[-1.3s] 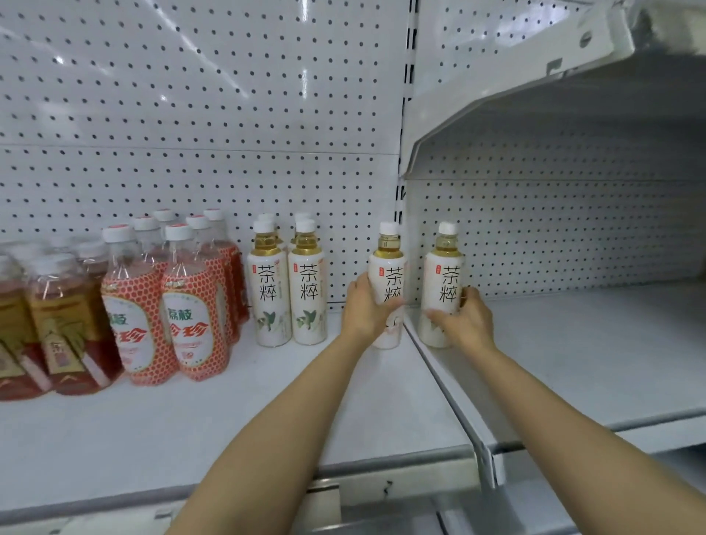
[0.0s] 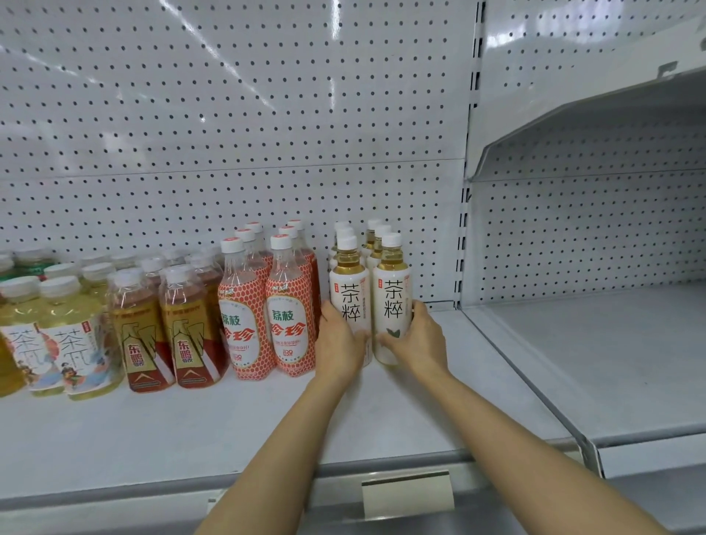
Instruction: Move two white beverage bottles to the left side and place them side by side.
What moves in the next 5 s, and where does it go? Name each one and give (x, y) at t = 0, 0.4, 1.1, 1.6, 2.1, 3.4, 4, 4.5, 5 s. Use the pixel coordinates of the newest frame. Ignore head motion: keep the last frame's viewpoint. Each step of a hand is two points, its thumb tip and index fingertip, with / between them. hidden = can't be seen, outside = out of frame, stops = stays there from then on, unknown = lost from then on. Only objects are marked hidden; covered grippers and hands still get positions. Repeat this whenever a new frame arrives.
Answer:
left hand: (365, 334)/(333, 303) (367, 337)/(331, 301) (307, 369)/(299, 297) (217, 361)/(207, 303) (191, 364)/(191, 303) (37, 382)/outside outside outside outside
right hand: (379, 333)/(404, 309) (380, 335)/(409, 308) (369, 333)/(356, 289) (285, 362)/(263, 313) (261, 364)/(238, 310) (31, 376)/(16, 321) outside outside (63, 372)/(68, 322)

